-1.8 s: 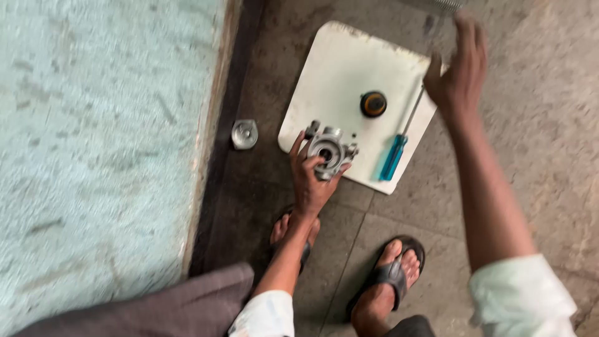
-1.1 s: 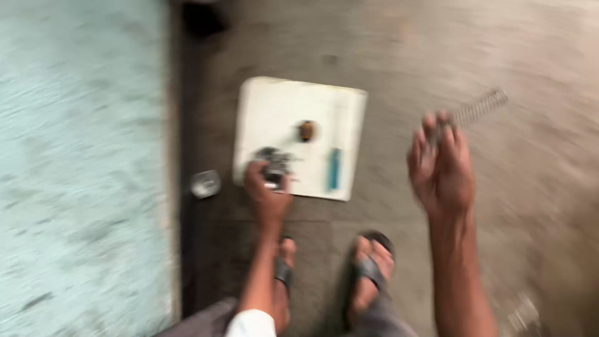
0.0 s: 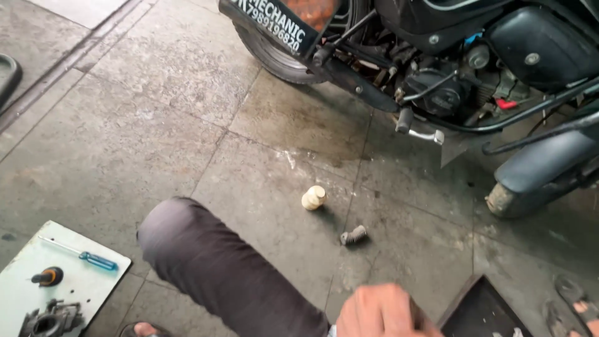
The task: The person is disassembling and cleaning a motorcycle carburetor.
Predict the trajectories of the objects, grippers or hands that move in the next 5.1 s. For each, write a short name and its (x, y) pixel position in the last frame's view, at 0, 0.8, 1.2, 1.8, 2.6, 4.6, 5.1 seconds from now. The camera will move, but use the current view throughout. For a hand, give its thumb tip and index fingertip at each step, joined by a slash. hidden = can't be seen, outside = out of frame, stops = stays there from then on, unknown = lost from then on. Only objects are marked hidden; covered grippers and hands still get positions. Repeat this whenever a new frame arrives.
metal carburetor body: (52, 322) (52, 322) (52, 322) (52, 322) (52, 322) (52, 322) outside
long coil spring: (316, 320) (328, 244) (338, 246) (342, 226) (295, 268) (209, 326) (211, 327)
left hand: (410, 299)/(393, 318) (327, 191)/(333, 189) (314, 208)/(329, 218) (234, 219)/(284, 183) (211, 240)/(260, 196) outside (92, 308)/(53, 333)

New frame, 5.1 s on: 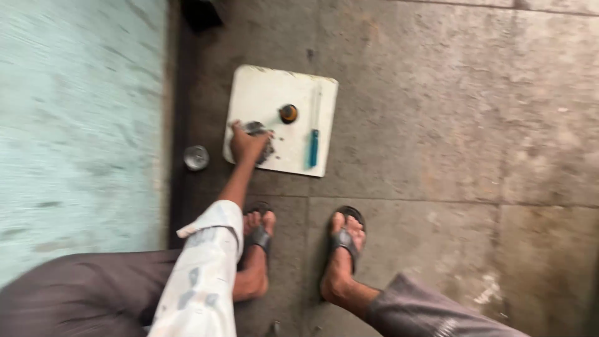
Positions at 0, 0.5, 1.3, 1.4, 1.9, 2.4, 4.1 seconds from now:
metal carburetor body: (257, 140) (274, 159) (318, 314) (317, 316) (321, 309) (331, 309) (301, 182)
long coil spring: outside (416, 336) outside outside outside outside hidden
left hand: (273, 135)/(239, 121) (294, 170)/(270, 131) outside/(331, 301) outside/(331, 305) outside/(330, 310) outside/(338, 310) (314, 201)/(285, 170)

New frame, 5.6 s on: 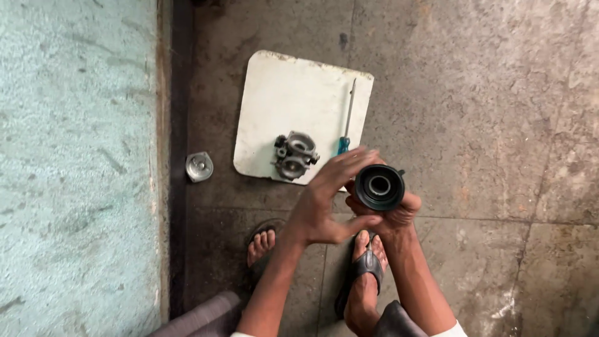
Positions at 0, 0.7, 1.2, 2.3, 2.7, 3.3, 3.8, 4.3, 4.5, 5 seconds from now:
metal carburetor body: (295, 155) (295, 155) (295, 155) (295, 155) (295, 155) (298, 146) (399, 269) outside outside outside
long coil spring: hidden (463, 177) (409, 166) (399, 196) (398, 168) (443, 186) outside outside outside outside
black diaphragm slide with needle: (379, 187) (353, 159) (354, 166) (347, 171) (339, 164) (358, 187) hidden hidden hidden hidden
left hand: (373, 212)/(362, 158) (356, 182)/(363, 155) (359, 190)/(368, 165) (359, 199)/(362, 168) (305, 163)/(270, 113) (307, 157)/(286, 134) (404, 301)/(406, 254) outside outside outside
right hand: (401, 190)/(372, 168) (525, 162)/(491, 156) (445, 159)/(422, 152) (356, 199)/(378, 160) (363, 191)/(396, 158) (383, 196)/(432, 163) outside outside unknown

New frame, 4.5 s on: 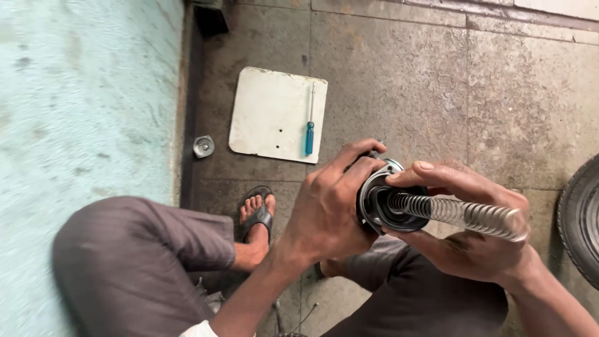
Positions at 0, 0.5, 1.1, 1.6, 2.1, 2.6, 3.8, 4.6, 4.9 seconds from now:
metal carburetor body: (378, 190) (376, 234) (364, 262) (360, 264) (359, 245) (332, 200) (307, 119) (302, 107) (347, 110)
long coil spring: (455, 213) (444, 260) (421, 289) (375, 265) (361, 256) (304, 276) (318, 203) (511, 334) (593, 330)
black diaphragm slide with needle: (400, 205) (393, 248) (371, 270) (361, 268) (354, 251) (326, 204) (305, 128) hidden hidden
left hand: (382, 211)/(380, 165) (386, 254)/(380, 200) (374, 280)/(373, 232) (370, 276)/(363, 233) (367, 251)/(360, 218) (352, 216)/(327, 183) (312, 133)/(300, 113) (297, 116)/(277, 83) (533, 150)/(515, 111)
right hand: (392, 228)/(418, 159) (386, 276)/(413, 192) (392, 292)/(409, 219) (373, 304)/(381, 231) (371, 265)/(353, 215) (422, 241)/(462, 192) (310, 200)/(321, 202) (587, 334)/(538, 304) outside

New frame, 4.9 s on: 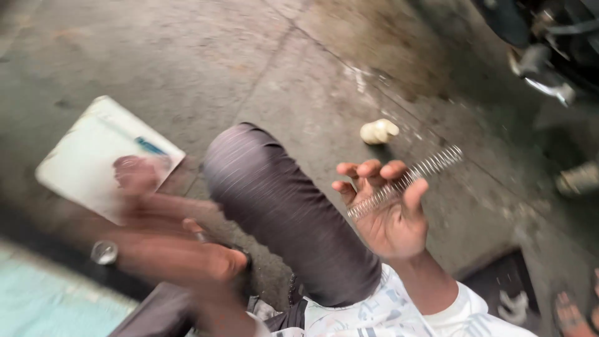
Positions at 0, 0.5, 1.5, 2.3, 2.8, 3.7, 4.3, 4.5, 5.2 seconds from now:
metal carburetor body: (118, 198) (64, 223) (64, 223) (64, 223) (64, 223) (129, 182) (147, 185) stops
long coil spring: (405, 182) (435, 160) hidden hidden (169, 128) (178, 156) (187, 182) (188, 179) (177, 174)
black diaphragm slide with needle: hidden hidden hidden hidden (98, 188) (155, 179) (146, 190) stops
left hand: (138, 206)/(103, 181) (390, 258)/(386, 227) unknown
right hand: (421, 184)/(383, 181) (487, 169)/(453, 195) (419, 320)/(400, 299) (240, 297)/(226, 273) (134, 151)/(135, 143) (149, 173)/(144, 166) (147, 192)/(134, 186) (150, 192)/(137, 185) (126, 202)/(98, 169)

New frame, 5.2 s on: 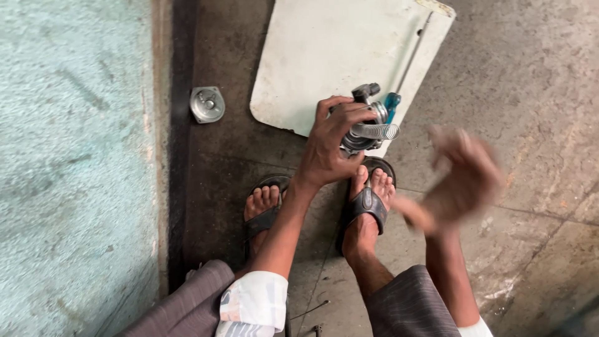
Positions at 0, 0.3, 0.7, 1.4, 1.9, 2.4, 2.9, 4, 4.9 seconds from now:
metal carburetor body: (363, 122) (360, 119) (352, 111) (365, 105) (354, 102) (353, 108) (354, 107) (353, 111) (351, 111)
long coil spring: (374, 131) (368, 133) (375, 139) (364, 137) (356, 135) (362, 135) (366, 139) (363, 137) (376, 140)
round metal carburetor cap: (207, 104) (207, 104) (189, 102) (278, 29) (368, 19) (380, 16) (393, 13) (418, 156) (363, 163)
left hand: (368, 151)/(371, 113) (359, 147)/(365, 107) (362, 141)/(364, 105) (364, 144)/(367, 106) (360, 137)/(358, 108) (359, 135)/(356, 116) (357, 135)/(357, 119) (358, 137)/(355, 123) (363, 142)/(358, 123)
right hand: (386, 201)/(450, 143) (234, 174)/(222, 145) (219, 113)/(197, 76) (285, 100)/outside (384, 38)/(365, 2) (379, 26)/(356, 11) (396, 26)/outside (429, 189)/(437, 123) (354, 178)/(393, 136)

